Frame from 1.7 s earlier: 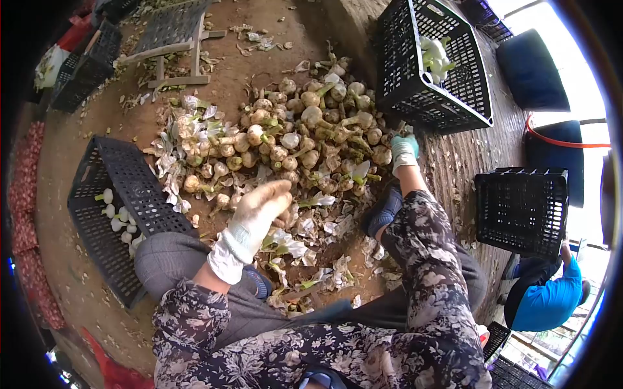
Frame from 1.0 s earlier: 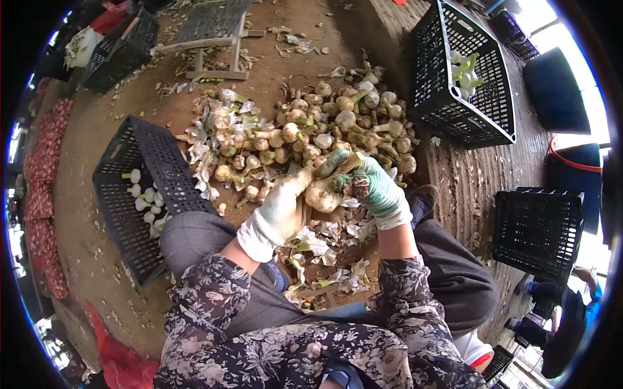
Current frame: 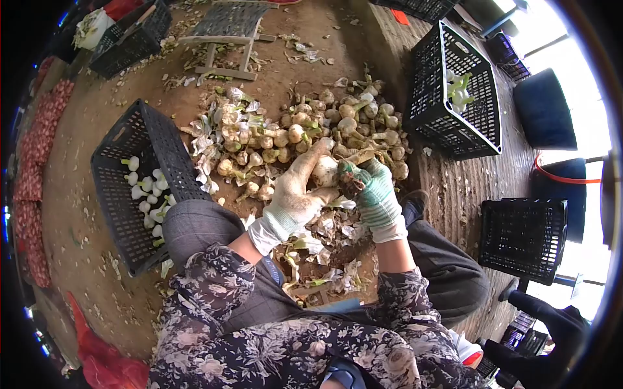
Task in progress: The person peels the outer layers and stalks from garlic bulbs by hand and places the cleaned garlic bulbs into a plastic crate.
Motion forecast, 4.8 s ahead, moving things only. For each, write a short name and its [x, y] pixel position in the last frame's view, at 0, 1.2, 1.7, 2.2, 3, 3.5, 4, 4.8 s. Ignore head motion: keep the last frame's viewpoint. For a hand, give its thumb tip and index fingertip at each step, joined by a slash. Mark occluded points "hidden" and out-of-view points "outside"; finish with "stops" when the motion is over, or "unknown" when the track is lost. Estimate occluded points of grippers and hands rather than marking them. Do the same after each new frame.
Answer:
garlic bulb with green stalk: [325, 170] [336, 213] [347, 209] [334, 200] [330, 193] [297, 192] [324, 185] [155, 207]
left hand: [334, 192]/[324, 141] [331, 206]/[350, 192] [333, 194]/[353, 188] [330, 220]/[345, 177] [330, 206]/[334, 166] [294, 168]/[309, 138] [302, 156]/[321, 151] [302, 175]/[310, 171]
right hand: [345, 164]/[341, 161] [360, 213]/[358, 205] [371, 204]/[365, 203] [374, 206]/[372, 190] [348, 191]/[350, 193] [351, 204]/[339, 196] [344, 189]/[319, 180] [398, 170]/[412, 161]

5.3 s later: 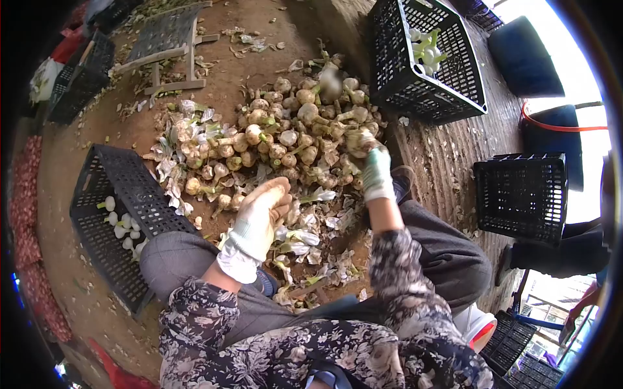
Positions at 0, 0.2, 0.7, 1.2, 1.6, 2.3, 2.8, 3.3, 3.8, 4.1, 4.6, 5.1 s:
large garlic bulb with green stalk: [358, 143] [273, 197] [270, 220] [266, 223] [274, 222] [278, 206] [289, 255] [286, 258] [286, 247] [291, 237] [296, 229] [265, 243]
left hand: [274, 188]/[285, 181] [249, 174]/[278, 174] [288, 230]/[263, 179] [285, 244]/[269, 184] [293, 239]/[271, 179] [267, 196]/[285, 177] [266, 246]/[298, 209] [294, 276]/[306, 217] [297, 265]/[297, 204] [296, 261]/[296, 200] [296, 250]/[294, 194] [259, 205]/[282, 189]
right hand: [366, 142]/[365, 137] [275, 203]/[300, 176] [310, 187]/[305, 174] [300, 204]/[299, 184] [303, 194]/[302, 178] [305, 195]/[305, 182] [361, 221]/[345, 211] [344, 186]/[346, 184] [326, 189]/[314, 182] [324, 201]/[317, 191] [328, 205]/[325, 197] [291, 228]/[300, 220]

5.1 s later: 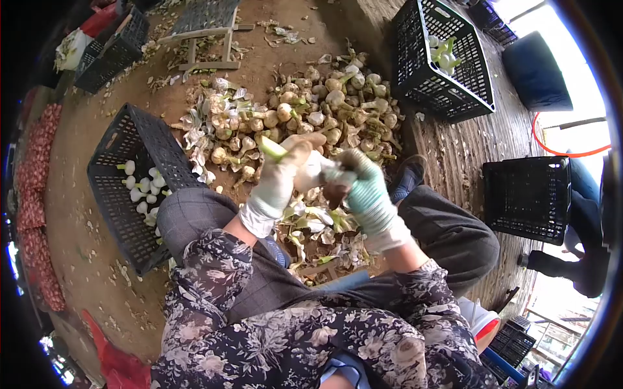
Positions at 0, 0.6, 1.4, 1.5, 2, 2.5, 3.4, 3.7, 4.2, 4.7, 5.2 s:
large garlic bulb with green stalk: [307, 170] [300, 164] [302, 162] [307, 159] [330, 167] [362, 185] hidden hidden hidden hidden hidden
small garlic bulb: hidden hidden hidden hidden hidden hidden [377, 127] [331, 154] [320, 152] [323, 152] [325, 149]
left hand: [304, 140]/[320, 138] [288, 136]/[299, 128] [285, 130]/[300, 135] [304, 121]/[326, 128] [307, 137]/[321, 133] [313, 141]/[327, 145] [307, 138]/[315, 138] [314, 141]/[332, 143] [319, 158]/[315, 138] [316, 150]/[321, 137] [321, 150]/[321, 135]
right hand: [326, 170]/[334, 165] [353, 142]/[348, 142] [321, 172]/[322, 147] [323, 172]/[327, 142] [327, 176]/[331, 152] [374, 179]/[363, 168] [373, 125]/[371, 121] [344, 144]/[334, 134] [336, 143]/[334, 138] [354, 147]/[346, 140] [356, 141]/[346, 134]

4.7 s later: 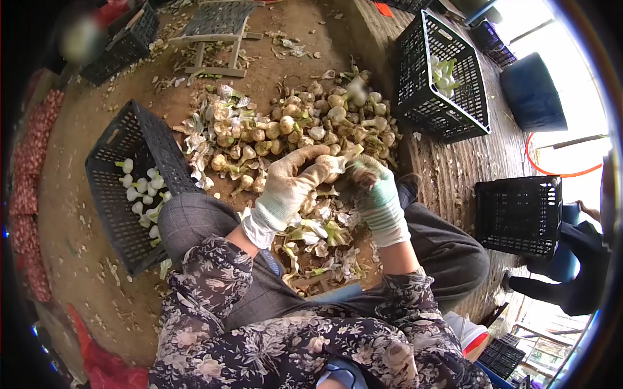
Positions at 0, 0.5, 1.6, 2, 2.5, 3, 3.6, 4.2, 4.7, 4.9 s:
small garlic bulb: [329, 167] [330, 164] [326, 164] [326, 162] [331, 175] [336, 189] [338, 179] [335, 176] [335, 180] [334, 182]
left hand: [324, 164]/[329, 152] [328, 165]/[328, 151] [323, 161]/[334, 153] [320, 157]/[325, 149] [326, 168]/[340, 170] [331, 180]/[348, 186] [334, 184]/[341, 165] [336, 185]/[337, 165] [338, 188]/[338, 167] [341, 188]/[340, 167]
right hand: [358, 164]/[351, 157] [360, 158]/[350, 151] [347, 161]/[341, 159] [346, 167]/[341, 158] [348, 182]/[346, 169] [363, 187]/[353, 182] [384, 149]/[383, 148] [360, 161]/[353, 161] [357, 170]/[349, 171] [356, 175]/[355, 173]

